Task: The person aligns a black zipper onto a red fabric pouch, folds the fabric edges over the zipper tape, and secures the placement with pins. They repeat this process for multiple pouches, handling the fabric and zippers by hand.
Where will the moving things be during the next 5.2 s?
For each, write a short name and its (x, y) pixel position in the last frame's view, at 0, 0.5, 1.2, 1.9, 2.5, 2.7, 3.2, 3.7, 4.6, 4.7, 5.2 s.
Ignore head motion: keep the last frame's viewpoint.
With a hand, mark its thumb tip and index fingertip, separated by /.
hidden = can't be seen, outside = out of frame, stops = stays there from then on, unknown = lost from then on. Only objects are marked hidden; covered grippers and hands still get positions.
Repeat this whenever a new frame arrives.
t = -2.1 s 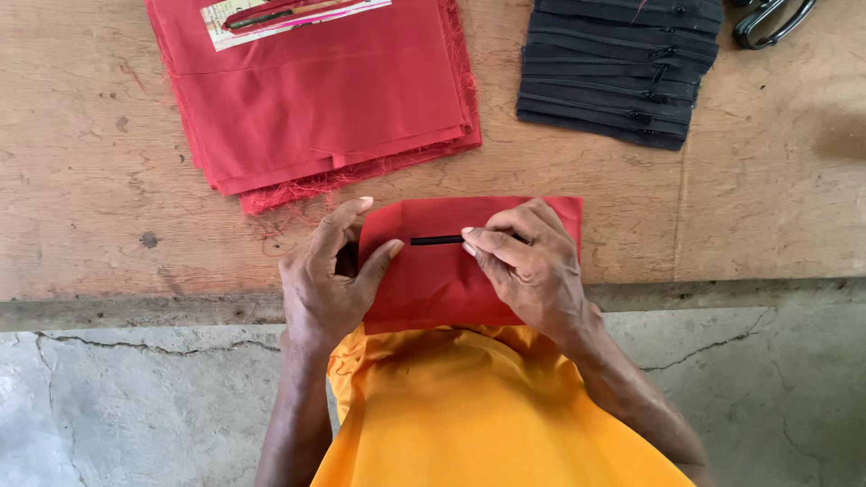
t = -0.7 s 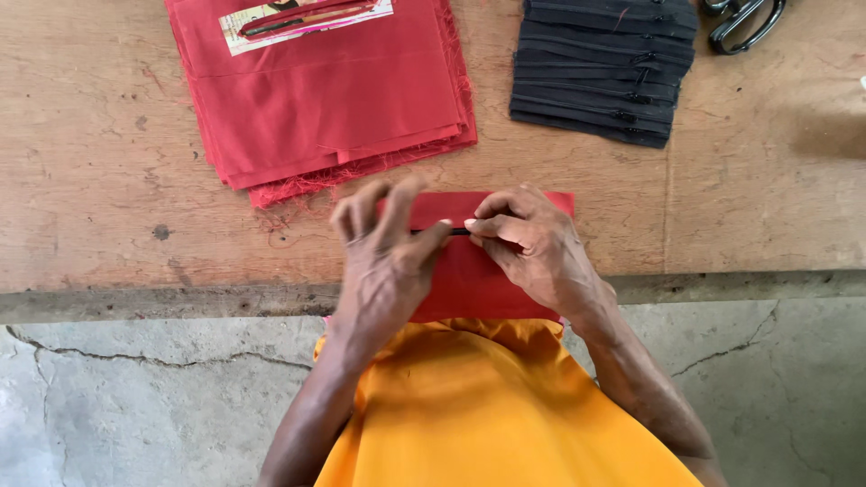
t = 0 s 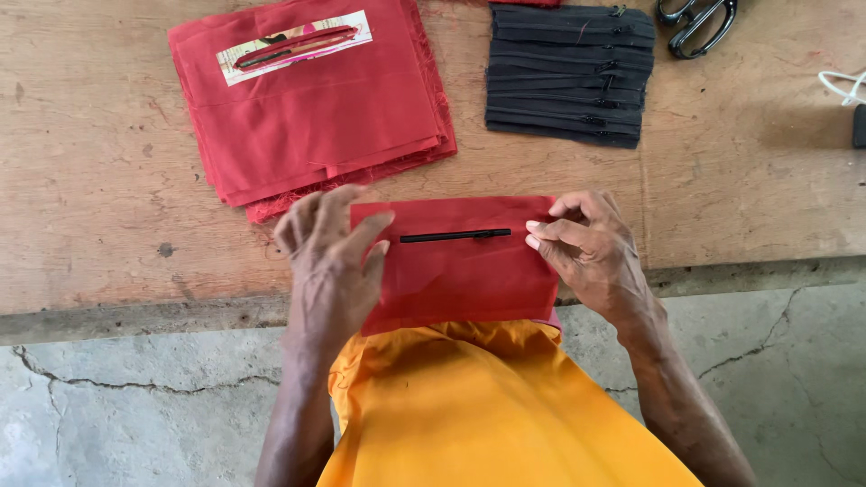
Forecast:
red fabric panel with black zipper: (456, 264) (482, 266) (461, 261) (501, 280) outside outside outside outside stops
left hand: (387, 249)/(388, 222) (440, 233)/(433, 226) (465, 246)/(476, 238) (438, 266)/(408, 269) (487, 33)/outside outside outside (525, 19)/outside (526, 45)/outside (537, 61)/(528, 2) (556, 140)/(566, 102)
right hand: (530, 245)/(531, 232) (551, 276)/(558, 183) (492, 245)/(491, 226) (565, 255)/(566, 244) outside outside outside outside (574, 30)/(585, 5) (592, 36)/(600, 16) (599, 128)/(598, 110)

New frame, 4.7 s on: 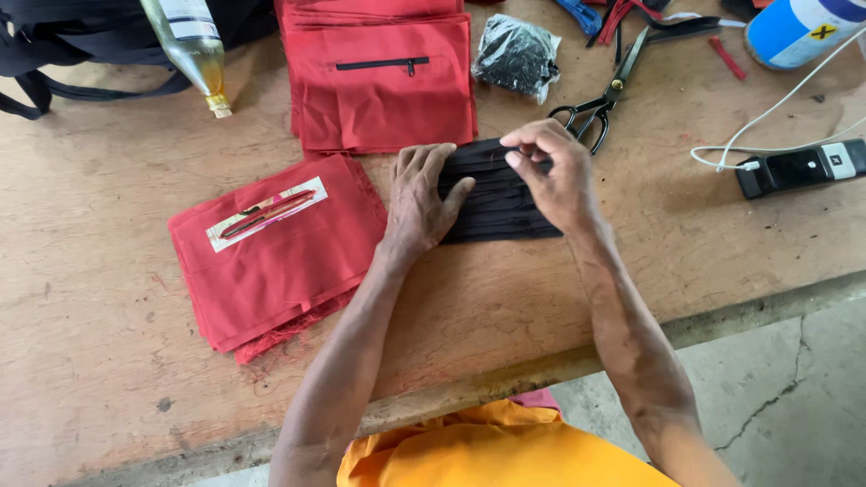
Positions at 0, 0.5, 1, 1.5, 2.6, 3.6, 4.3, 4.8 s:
black zipper: hidden (504, 226) (514, 229) (568, 147) (482, 193) (457, 320) stops
left hand: (471, 182)/(453, 144) (502, 237)/(501, 207) (497, 237)/(504, 222) (498, 236)/(502, 228) (478, 206)/(474, 197) (437, 338)/(426, 317) (432, 335)/(431, 318) (420, 339)/(417, 324)
right hand: (507, 157)/(507, 144) (535, 221)/(528, 208) (523, 229)/(523, 219) (631, 180)/(634, 170) (499, 211)/(498, 186) (481, 311)/(489, 293) (489, 309)/(494, 304) (497, 305)/(500, 301)

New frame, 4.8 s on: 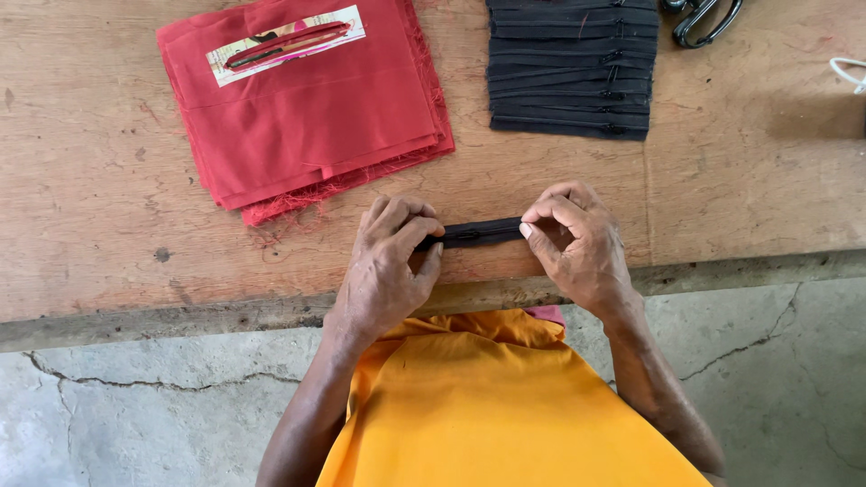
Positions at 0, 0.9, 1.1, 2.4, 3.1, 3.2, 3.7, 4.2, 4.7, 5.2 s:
black zipper: (476, 233) (426, 276) stops
red fabric panel with slit: (300, 92) (300, 92) (300, 92) (279, 105) (273, 119) (245, 136) (275, 46) (332, 114) (442, 144) (521, 184)
left hand: (436, 249)/(438, 232) (368, 60)/outside (361, 67)/(321, 4) (358, 52)/(350, 30) (207, 53)/(214, 19) (155, 52)/(156, 32) (144, 77)/(144, 56) (176, 26)/(196, 31) (371, 118)/(278, 33) (460, 151)/(401, 59)
right hand: (524, 228)/(529, 225) (398, 60)/outside (384, 63)/outside (369, 49)/(357, 32) (340, 76)/(318, 10) (300, 97)/outside (285, 113)/(251, 56) (470, 38)/outside (551, 104)/(560, 52) (618, 141)/(633, 92)

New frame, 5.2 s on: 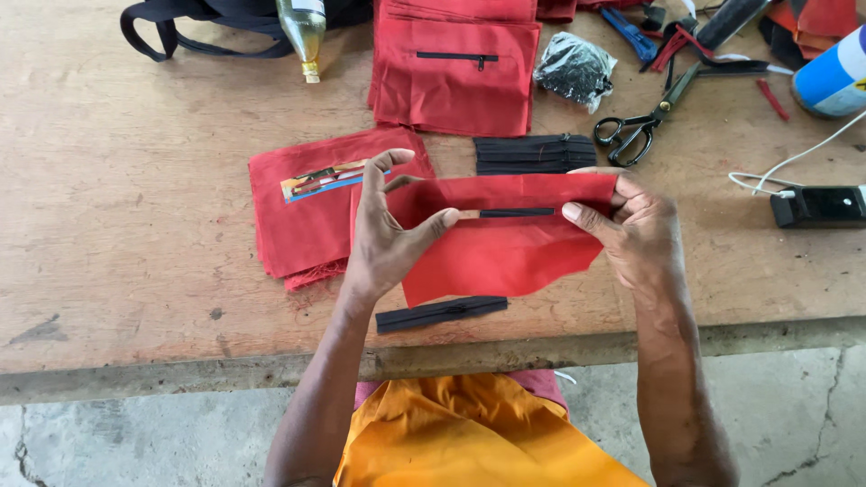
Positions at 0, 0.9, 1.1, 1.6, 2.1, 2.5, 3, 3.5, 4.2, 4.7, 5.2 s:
red fabric panel with slit: (494, 235) (485, 253) (485, 246) (467, 349) (461, 329) stops
left hand: (448, 210)/(411, 159) (432, 234)/(440, 215) (408, 248)/(411, 226) (410, 321)/(408, 300) (404, 330)/(402, 317) (401, 330)/(391, 324) (402, 335)/(389, 333) (399, 332)/(386, 331) (404, 334)/(393, 331) (401, 324)/(393, 321) (399, 322)/(389, 318)
right hand: (568, 210)/(573, 178) (575, 209)/(591, 206) (605, 238)/(599, 228) (537, 309)/(537, 297) (525, 312)/(525, 306) (521, 311)/(538, 311) (523, 315)/(540, 315) (529, 319)/(541, 316) (526, 310)/(540, 308) (526, 304)/(539, 300) (521, 299)/(535, 297)

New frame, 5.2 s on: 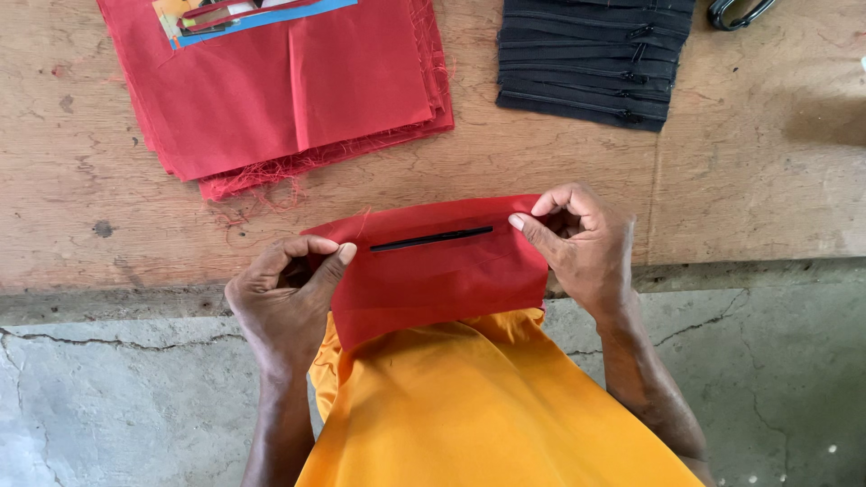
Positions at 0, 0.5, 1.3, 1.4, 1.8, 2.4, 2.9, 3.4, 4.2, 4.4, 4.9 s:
black zipper: (432, 238) (432, 238) (429, 240) (428, 242) (425, 243) (422, 243) (422, 244) (419, 243) (397, 246) (397, 246) (418, 236)
red fabric panel with slit: (436, 266) (437, 263) (431, 266) (430, 267) (427, 270) (421, 271) stops
left hand: (344, 249)/(329, 244) (347, 252)/(333, 249) (353, 257)/(343, 235) (354, 260)/(344, 239) (352, 254)/(343, 237) (352, 260)/(344, 239) (353, 265)/(347, 240) (356, 264)/(350, 237) (356, 251)/(350, 238) (354, 250)/(349, 237) (356, 257)/(360, 232)
right hand: (517, 218)/(536, 216) (513, 215)/(535, 208) (493, 240)/(493, 231) (486, 243)/(482, 232) (482, 239)/(479, 231) (441, 245)/(437, 234) (441, 244)/(439, 236) (434, 243)/(432, 236) (408, 252)/(405, 244) (409, 251)/(405, 244) (420, 259)/(415, 228)

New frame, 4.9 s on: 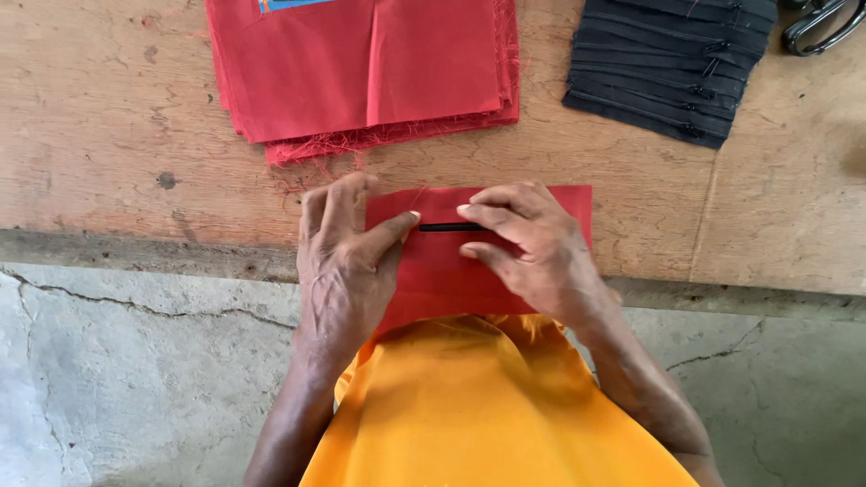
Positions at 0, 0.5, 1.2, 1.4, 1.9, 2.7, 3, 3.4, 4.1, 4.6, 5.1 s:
black zipper: (467, 226) (471, 226) (481, 216) (498, 217) (515, 243) (593, 292) (607, 278) (601, 223) outside outside outside
red fabric panel with slit: (463, 260) (488, 258) (473, 240) (495, 243) (506, 257) (567, 293) (569, 291) (570, 266) outside outside outside
left hand: (403, 241)/(412, 216) (475, 239)/(492, 216) (351, 194)/(348, 160) (442, 208)/(436, 188) (465, 233)/(469, 188) (496, 261)/(524, 235) (482, 255)/(483, 240) (469, 209)/(480, 165) outside outside outside
right hand: (465, 248)/(465, 217) (511, 234)/(500, 217) (565, 222)/(566, 204) (568, 223)/(583, 181) (527, 222)/(526, 201) (593, 245)/(590, 224) (621, 250)/(624, 226) (623, 206)/(623, 178) outside outside outside

